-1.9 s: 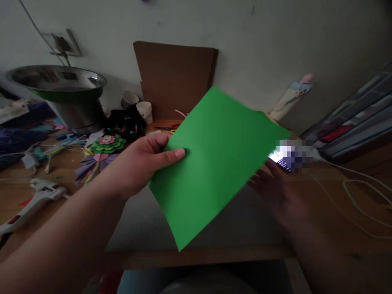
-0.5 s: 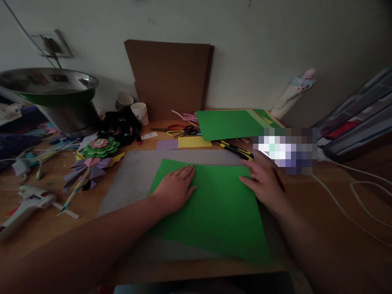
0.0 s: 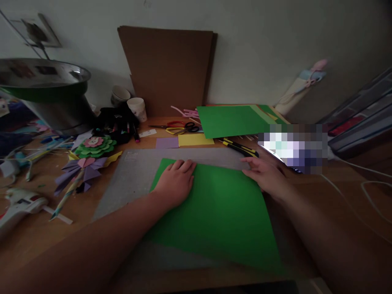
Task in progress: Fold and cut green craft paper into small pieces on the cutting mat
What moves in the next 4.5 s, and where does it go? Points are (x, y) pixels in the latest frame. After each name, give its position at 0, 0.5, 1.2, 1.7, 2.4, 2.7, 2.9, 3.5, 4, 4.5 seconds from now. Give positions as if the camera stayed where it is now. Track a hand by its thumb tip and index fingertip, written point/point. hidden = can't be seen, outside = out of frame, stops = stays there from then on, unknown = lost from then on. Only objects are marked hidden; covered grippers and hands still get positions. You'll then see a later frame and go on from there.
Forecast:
large green paper sheet: (214, 211) (222, 216) (214, 213) (211, 209) (210, 211) (211, 213) (229, 219) (235, 217) (259, 216) (247, 209)
narrow green paper strip: hidden hidden hidden hidden hidden hidden (172, 199) (173, 198) (170, 196) (154, 168)
left hand: (193, 177)/(196, 165) (193, 176)/(198, 165) (191, 183)/(194, 167) (189, 197)/(193, 180) (186, 207)/(190, 188) (184, 214)/(189, 191) (184, 213)/(190, 191) (181, 222)/(191, 199) (188, 247)/(199, 216) (185, 212)/(182, 181)
right hand: (243, 170)/(239, 161) (244, 176)/(241, 168) (247, 181)/(243, 170) (252, 189)/(251, 175) (257, 200)/(258, 188) (255, 213)/(258, 200) (258, 216)/(261, 203) (266, 240)/(269, 228) (304, 245)/(302, 229) (298, 236)/(295, 221)

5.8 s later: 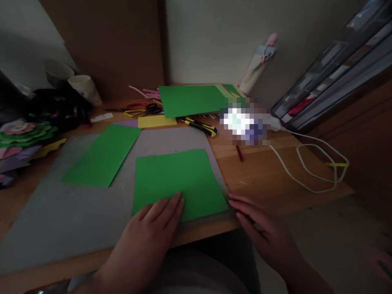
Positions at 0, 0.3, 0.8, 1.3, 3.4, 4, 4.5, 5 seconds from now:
large green paper sheet: (178, 184) (178, 186) (179, 186) (179, 176) (183, 180) (184, 179) (182, 187) (179, 188)
left hand: (158, 228)/(185, 204) (161, 233)/(187, 216) (142, 230)/(169, 212) unknown
right hand: (241, 217)/(229, 204) (240, 220)/(227, 207) (238, 219)/(227, 209) (248, 208)/(247, 191) (242, 219)/(230, 206) (242, 219)/(231, 210) (237, 217)/(231, 212) (237, 217)/(230, 211)

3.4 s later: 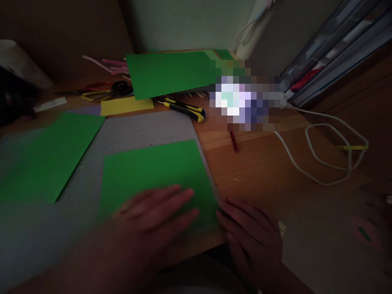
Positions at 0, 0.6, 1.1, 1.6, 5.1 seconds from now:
large green paper sheet: (157, 186) (158, 186) (158, 194) (154, 196) (147, 190)
left hand: (166, 230)/(188, 207) (164, 231)/(177, 197) unknown

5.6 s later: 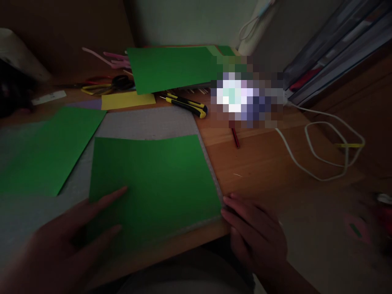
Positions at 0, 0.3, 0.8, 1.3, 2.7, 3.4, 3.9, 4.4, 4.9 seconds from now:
large green paper sheet: (153, 188) (160, 189) (162, 190) (164, 185) stops

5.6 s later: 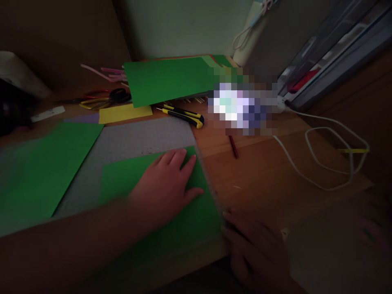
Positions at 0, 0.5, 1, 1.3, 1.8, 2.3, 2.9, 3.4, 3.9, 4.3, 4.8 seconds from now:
left hand: (200, 187)/(195, 160) (204, 213)/(203, 168) (202, 216)/(200, 176) (206, 228)/(201, 176) (201, 235)/(213, 207) (201, 247)/(216, 224) (190, 169)/(180, 155) (194, 151)/(182, 151) (194, 151)/(182, 151) (194, 151)/(182, 152) (194, 152)/(183, 148)
right hand: (241, 238)/(224, 230) (240, 239)/(224, 230) (240, 239)/(224, 231) (238, 238)/(223, 231) (239, 239)/(222, 230) (242, 241)/(230, 238) (239, 242)/(222, 228) stops

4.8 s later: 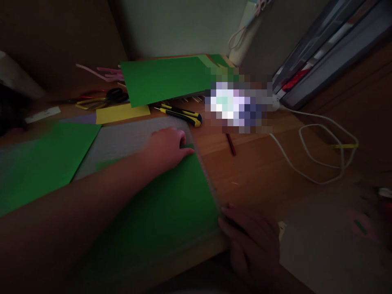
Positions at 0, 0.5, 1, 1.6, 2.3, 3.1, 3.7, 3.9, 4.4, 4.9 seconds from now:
left hand: (192, 150)/(182, 147) (200, 188)/(202, 173) (194, 229)/(216, 213) (204, 237)/(214, 213) (194, 238)/(205, 213) (178, 170)/(168, 146) (184, 158)/(172, 151) stops
right hand: (238, 235)/(221, 223) (238, 235)/(221, 223) (241, 236)/(222, 222) (229, 234)/(217, 225) (229, 236)/(212, 226) (220, 250)/(207, 233) (217, 246)/(207, 232) (218, 246)/(207, 232) stops

